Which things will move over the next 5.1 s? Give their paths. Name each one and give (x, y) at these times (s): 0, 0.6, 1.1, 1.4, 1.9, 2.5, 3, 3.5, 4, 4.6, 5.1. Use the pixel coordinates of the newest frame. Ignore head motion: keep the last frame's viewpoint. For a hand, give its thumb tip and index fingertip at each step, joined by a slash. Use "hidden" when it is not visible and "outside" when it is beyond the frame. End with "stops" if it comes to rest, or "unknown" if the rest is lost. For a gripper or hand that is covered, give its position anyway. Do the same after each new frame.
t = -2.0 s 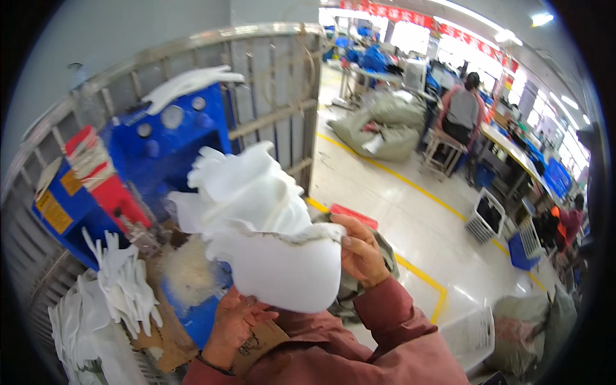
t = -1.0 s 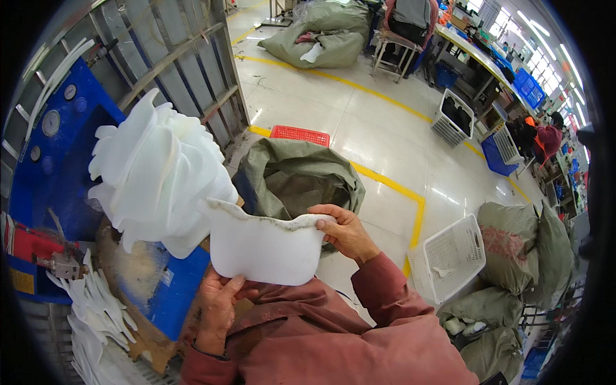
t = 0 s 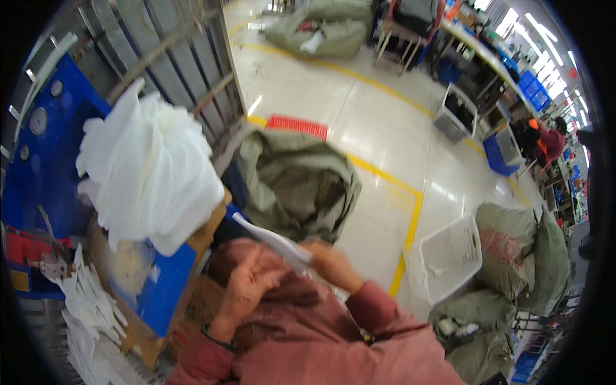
wide white foam pad: (277, 243) (414, 218) (441, 201) (342, 316) (348, 329) (344, 232) (289, 273) (283, 244) (259, 264) (149, 318) (126, 327)
left hand: (272, 271)/(265, 244) (241, 287)/(242, 270) (253, 284)/(254, 269) (255, 288)/(256, 273) (254, 291)/(255, 275) (275, 287)/(273, 263) (253, 258)/(250, 237) (252, 253)/(252, 247) (224, 294)/(219, 276) (151, 346)/(138, 334) (125, 354)/(111, 341)
right hand: (311, 258)/(303, 245) (396, 239)/(393, 238) (420, 226)/(414, 223) (345, 301)/(354, 299) (358, 292)/(363, 289) (348, 236)/(327, 228) (290, 273)/(272, 269) (320, 268)/(304, 263) (295, 274)/(286, 261) (154, 294)/(150, 287) (126, 296)/(121, 286)

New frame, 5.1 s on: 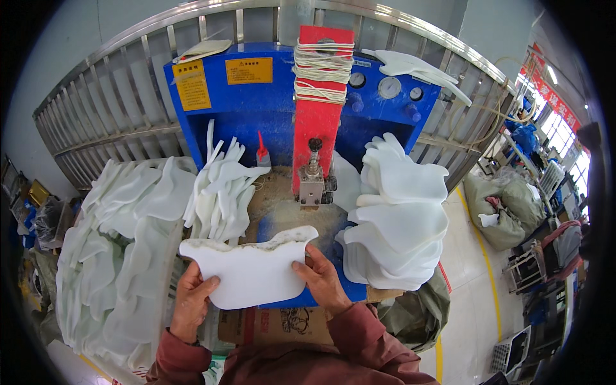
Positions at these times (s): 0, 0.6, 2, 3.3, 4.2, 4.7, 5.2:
wide white foam pad: (253, 272) (254, 262) (268, 249) (310, 233) (336, 242) (351, 251) (361, 257)
left hand: (218, 280)/(214, 255) (217, 269)/(214, 242) (229, 256)/(230, 229) (272, 232)/(275, 214) (298, 244)/(300, 222) (316, 251)/(316, 225) (324, 257)/(326, 233)
right hand: (294, 263)/(291, 249) (296, 246)/(295, 231) (310, 237)/(308, 226) (354, 223)/(359, 211) (380, 234)/(385, 221) (397, 243)/(402, 232) (405, 249)/(409, 238)

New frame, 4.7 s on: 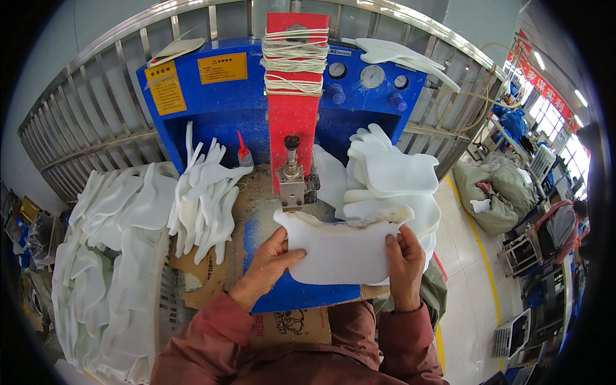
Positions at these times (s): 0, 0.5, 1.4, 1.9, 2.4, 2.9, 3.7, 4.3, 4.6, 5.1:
wide white foam pad: (340, 252) (351, 258) (293, 237) (294, 234) (289, 231) (279, 291) (272, 296) stops
narrow curved white foam strip: hidden hidden hidden hidden hidden hidden hidden (239, 255) (271, 330) (275, 324)
left hand: (304, 252)/(303, 224) (313, 258)/(313, 232) (256, 237)/(257, 215) (258, 232)/(259, 212) (251, 230)/(251, 212) (246, 299)/(243, 280) (192, 200)/(192, 186) (181, 272)/(189, 262) (219, 330)/(231, 323) (226, 316)/(233, 307)
right hand: (388, 239)/(393, 226) (397, 245)/(401, 232) (340, 219)/(344, 208) (342, 214)/(346, 204) (333, 211)/(337, 201) (317, 279)/(320, 281) (331, 292)/(330, 289) (276, 318)/(265, 294) (276, 343)/(260, 319) (292, 338)/(274, 321)

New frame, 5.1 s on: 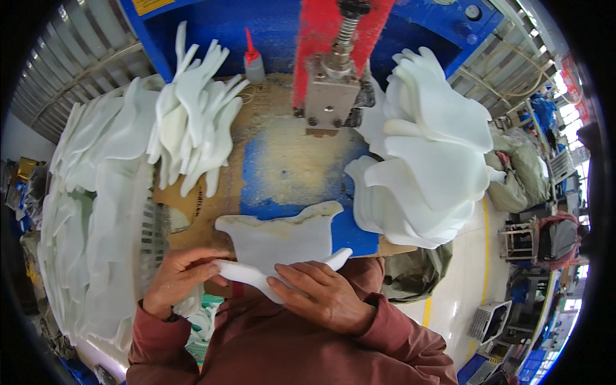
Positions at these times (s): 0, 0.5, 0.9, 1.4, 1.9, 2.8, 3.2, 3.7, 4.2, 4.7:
narrow curved white foam strip: (275, 283) (277, 245) (269, 230) (270, 230) (273, 230) (273, 226) (280, 234) (285, 231) stops
left hand: (215, 269)/(224, 256) (215, 252)/(217, 239) (220, 235)/(218, 223) (221, 233)/(219, 221) (222, 231)/(219, 224) (228, 229)/(226, 218) (249, 232)/(248, 222) (275, 241)/(273, 226) stops
right hand: (293, 300)/(275, 282) (294, 272)/(272, 247) (283, 253)/(266, 235) (280, 249)/(266, 232) (281, 248)/(267, 234) (275, 240)/(275, 236) (308, 239)/(299, 226) (330, 233)/(328, 219) (330, 216)/(329, 207) (329, 213)/(332, 201)

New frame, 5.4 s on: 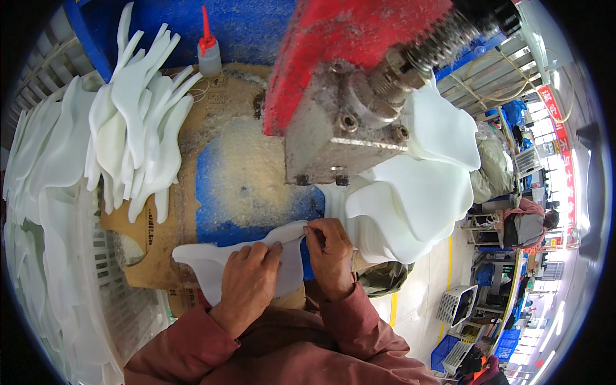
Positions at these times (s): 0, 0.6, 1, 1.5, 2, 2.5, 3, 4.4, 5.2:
wide white foam pad: (250, 269) (250, 269) (250, 269) (250, 269) (250, 269) (250, 269) (250, 269) (282, 331) (277, 366)
narrow curved white foam strip: (244, 252) (243, 253) (244, 252) (243, 248) (245, 245) (245, 244) (245, 251) (255, 253) (255, 304)
left hand: (275, 266)/(277, 246) (276, 266)/(277, 247) (276, 264)/(277, 245) (274, 257)/(277, 243) (266, 247)/(269, 234) (262, 246)/(266, 232) (235, 247)/(239, 230) (251, 327)/(252, 316) (207, 310)/(205, 304)
right hand: (310, 230)/(313, 226) (311, 226)/(313, 223) (308, 224)/(311, 222) (304, 220)/(314, 216) (325, 214)/(324, 196) (323, 238)/(312, 217) (336, 246)/(326, 232) (314, 262)/(305, 243) (294, 333)/(283, 303)

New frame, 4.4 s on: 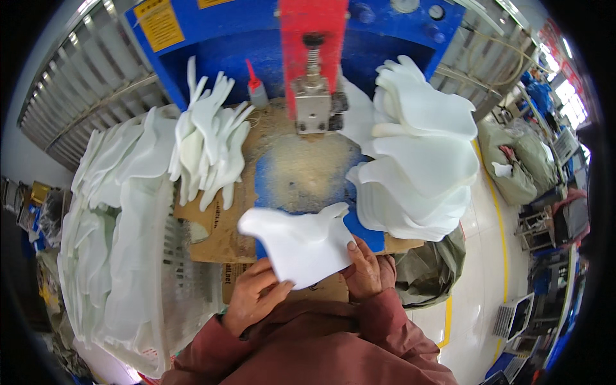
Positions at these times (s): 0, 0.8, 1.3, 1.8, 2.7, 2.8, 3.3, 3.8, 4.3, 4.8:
wide white foam pad: (303, 248) (297, 268) (301, 276) (301, 288) (302, 290) (303, 291) (298, 292) (316, 295) (317, 290) (311, 286)
narrow curved white foam strip: (298, 229) (295, 272) (302, 278) (302, 292) (304, 294) (304, 295) (300, 297) (316, 300) (316, 294) (310, 291)
left hand: (288, 286)/(291, 275) (255, 282)/(254, 275) (238, 285)/(226, 260) (238, 309)/(233, 263) (241, 300)/(242, 282) (242, 302)/(242, 280) (250, 311)/(249, 272) (283, 307)/(280, 286) (292, 305)/(280, 286) (289, 298)/(277, 288)
right hand: (350, 243)/(343, 230) (325, 292)/(317, 264) (334, 297)/(325, 280) (331, 306)/(323, 288) (334, 305)/(325, 291) (335, 306)/(326, 291) (334, 310)/(323, 290) (326, 309)/(311, 291) (320, 302)/(306, 289) (329, 303)/(312, 278)

